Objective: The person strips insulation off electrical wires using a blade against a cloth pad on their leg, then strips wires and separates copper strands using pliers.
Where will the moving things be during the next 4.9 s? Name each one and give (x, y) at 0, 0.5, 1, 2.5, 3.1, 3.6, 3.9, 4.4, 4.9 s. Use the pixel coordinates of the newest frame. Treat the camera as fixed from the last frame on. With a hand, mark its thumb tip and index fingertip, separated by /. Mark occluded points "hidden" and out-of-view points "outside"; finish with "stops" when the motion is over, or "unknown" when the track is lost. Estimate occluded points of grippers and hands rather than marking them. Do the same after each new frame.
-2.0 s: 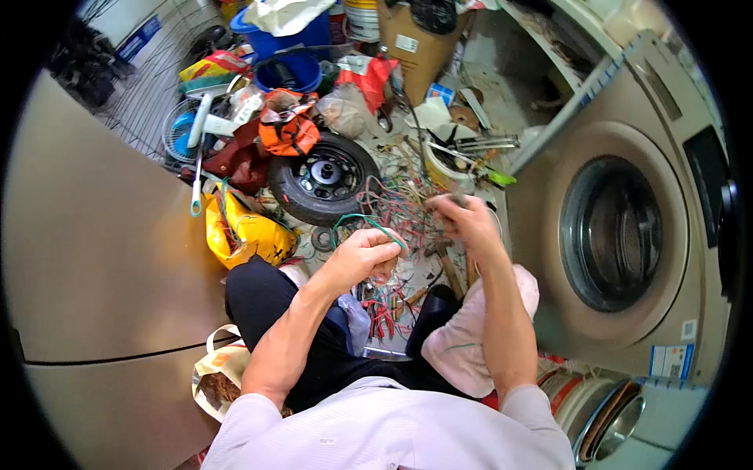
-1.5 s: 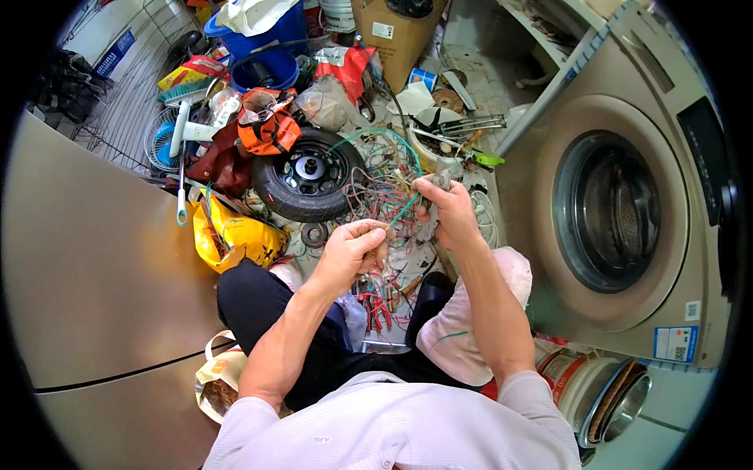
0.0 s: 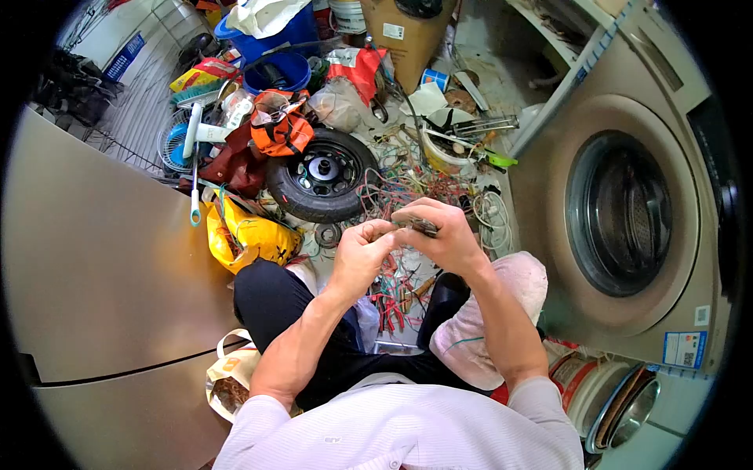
green insulated wire with bare copper strands: (394, 228) (415, 224) (421, 225) (412, 235) (400, 221) (400, 229) (410, 228) (382, 249) (390, 235)
gray metal utility knife: (424, 227) (442, 197) (476, 184) (443, 216) (424, 235) (426, 227) (435, 218) (506, 185) (426, 220)
left hand: (394, 231)/(400, 231) (408, 237)/(412, 238) (405, 243)/(410, 244) (399, 243)/(402, 236) (397, 232)/(400, 225) (398, 234)/(399, 241) (403, 235)/(405, 238) (373, 244)/(374, 245) (377, 238)/(377, 241)
right hand: (402, 232)/(401, 217) (430, 193)/(432, 204) (456, 183)/(452, 183) (424, 229)/(427, 235) (407, 233)/(406, 218) (410, 234)/(403, 230) (417, 225)/(414, 223) (487, 176)/(480, 177) (405, 243)/(399, 244)

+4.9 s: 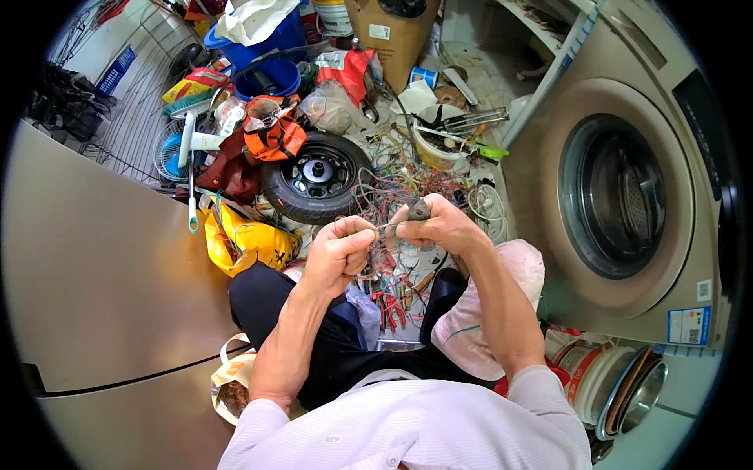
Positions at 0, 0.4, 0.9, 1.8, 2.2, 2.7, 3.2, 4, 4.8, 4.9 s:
green insulated wire with bare copper strands: (384, 228) (383, 219) (380, 219) (386, 230) (376, 214) (373, 212) (395, 207) (378, 221) (376, 211) (377, 207)
gray metal utility knife: (418, 211) (413, 208) (420, 204) (447, 171) (413, 203) (416, 209) (435, 188) (407, 209) (428, 197) (434, 193)
left hand: (370, 232)/(371, 234) (371, 227)/(372, 229) (368, 221)/(367, 225) (372, 227)/(376, 230) (357, 221)/(361, 224) (356, 218)/(356, 219) (370, 227)/(372, 230) (365, 226)/(368, 229) (349, 219)/(351, 211) (336, 223)/(341, 216)
right hand: (399, 235)/(393, 237) (395, 218)/(400, 213) (393, 209)/(396, 213) (419, 177)/(416, 168) (390, 226)/(391, 215) (390, 216)/(389, 210) (412, 184)/(407, 194) (386, 227)/(383, 215) (404, 208)/(408, 199) (413, 201)/(417, 193)

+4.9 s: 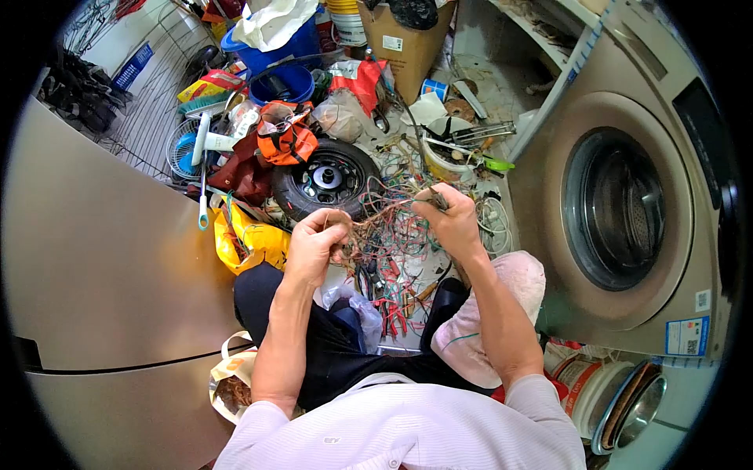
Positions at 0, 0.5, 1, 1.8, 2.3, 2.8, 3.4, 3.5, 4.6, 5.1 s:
green insulated wire with bare copper strands: (382, 213) (382, 230) (394, 225) (387, 237) (411, 223) (409, 216) (402, 229) (400, 230) (402, 276) (393, 231)
gray metal utility knife: (438, 201) (417, 226) (421, 227) (411, 239) (459, 196) (440, 196) (418, 208) (411, 211) (543, 177) (424, 217)
left hand: (343, 226)/(348, 219) (331, 205)/(338, 213) (387, 236)/(393, 232) (382, 242)/(382, 240) (389, 241)/(393, 243) (398, 238)/(401, 242) (406, 241)/(410, 243) (411, 246)/(413, 248) (398, 275)/(401, 280) (381, 237)/(385, 243)
right hand: (417, 208)/(421, 200) (401, 232)/(405, 223) (404, 228)/(405, 219) (396, 241)/(392, 235) (442, 202)/(438, 202) (423, 195)/(417, 196) (401, 214)/(402, 210) (397, 215)/(400, 214) (530, 158)/(524, 163) (408, 242)/(402, 229)

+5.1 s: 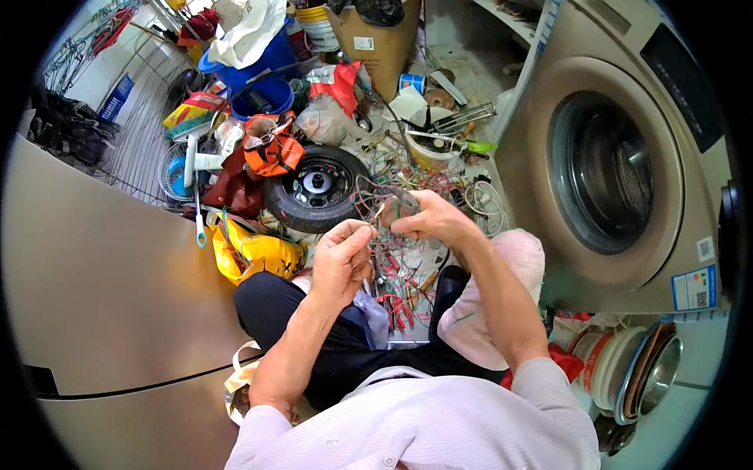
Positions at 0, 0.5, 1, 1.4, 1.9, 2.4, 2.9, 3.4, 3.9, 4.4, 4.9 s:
green insulated wire with bare copper strands: (378, 221) (376, 185) (391, 222) (394, 227) (385, 211) (381, 212) (383, 210) (379, 215) (378, 216) (390, 214) (367, 217)
gray metal utility knife: (407, 204) (427, 179) (415, 211) (427, 199) (421, 198) (412, 209) (412, 200) (403, 209) (404, 210) (412, 193) (469, 164)
left hand: (365, 227)/(370, 233) (336, 187)/(335, 186) (378, 232)/(391, 217) (385, 243)/(386, 246) (368, 225)/(368, 228) (372, 226)/(374, 228) (372, 217)/(376, 218) (376, 216)/(377, 229) (375, 220)/(381, 228) (390, 224)/(392, 230) (365, 215)/(365, 225)
right hand: (394, 231)/(388, 218) (408, 190)/(413, 181) (407, 229)/(405, 225) (408, 219)/(405, 209) (406, 211)/(404, 209) (394, 212)/(390, 196) (391, 213)/(387, 214) (384, 221)/(385, 215) (385, 223)/(383, 214) (393, 199)/(394, 208) (450, 163)/(448, 166)

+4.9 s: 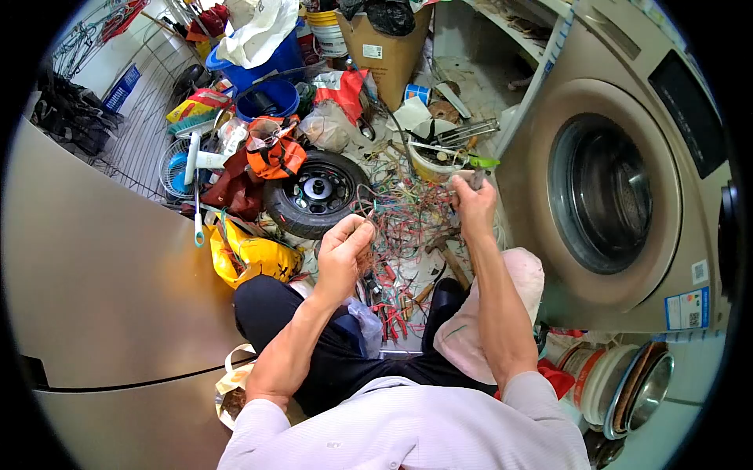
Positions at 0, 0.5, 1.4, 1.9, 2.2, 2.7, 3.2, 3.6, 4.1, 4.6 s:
green insulated wire with bare copper strands: (371, 229) (376, 225) (387, 233) (380, 230) (381, 237) (395, 228) (385, 220) (386, 226) stops
gray metal utility knife: (473, 180) (403, 218) (408, 209) (407, 219) (400, 223) (425, 204) (417, 221) (414, 225) (406, 226) (407, 226)
left hand: (369, 226)/(368, 237) (366, 229)/(364, 240) (374, 222)/(368, 242) (372, 233)/(372, 235) (377, 239)/(377, 240) (384, 242)/(381, 245) (375, 223)/(381, 227) (377, 227)/(380, 231) (377, 226)/(382, 227) (377, 228)/(382, 236)
right hand: (454, 178)/(452, 181) (380, 236)/(381, 238) (388, 214)/(389, 216) (386, 235)/(385, 233) (387, 241)/(387, 240) (408, 215)/(409, 215) (393, 224)/(393, 206) (396, 228)/(397, 218) (386, 230)/(382, 222) (388, 233)/(382, 231)

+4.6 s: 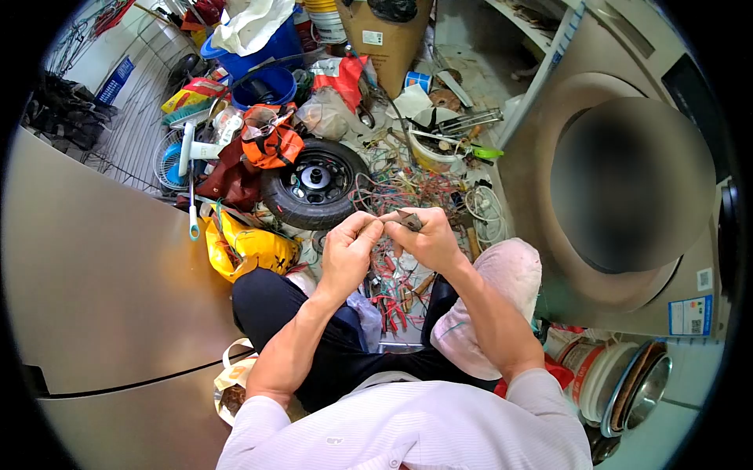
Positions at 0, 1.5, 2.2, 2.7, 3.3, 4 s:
green insulated wire with bare copper strands: (382, 220) (392, 248) (368, 226) (382, 219) (390, 219) (385, 223)
gray metal utility knife: (409, 221) (469, 175) (407, 211) (417, 207) (410, 216) (405, 222)
left hand: (378, 223)/(383, 231) (386, 243)/(387, 263) (353, 231)/(344, 251) (363, 227)/(362, 242) (384, 227)/(379, 213) (375, 222)/(381, 226)
right hand: (390, 227)/(383, 226) (444, 169)/(445, 176) (384, 230)/(377, 227) (394, 224)/(399, 217) (393, 227)/(401, 218) (391, 235)/(393, 227)

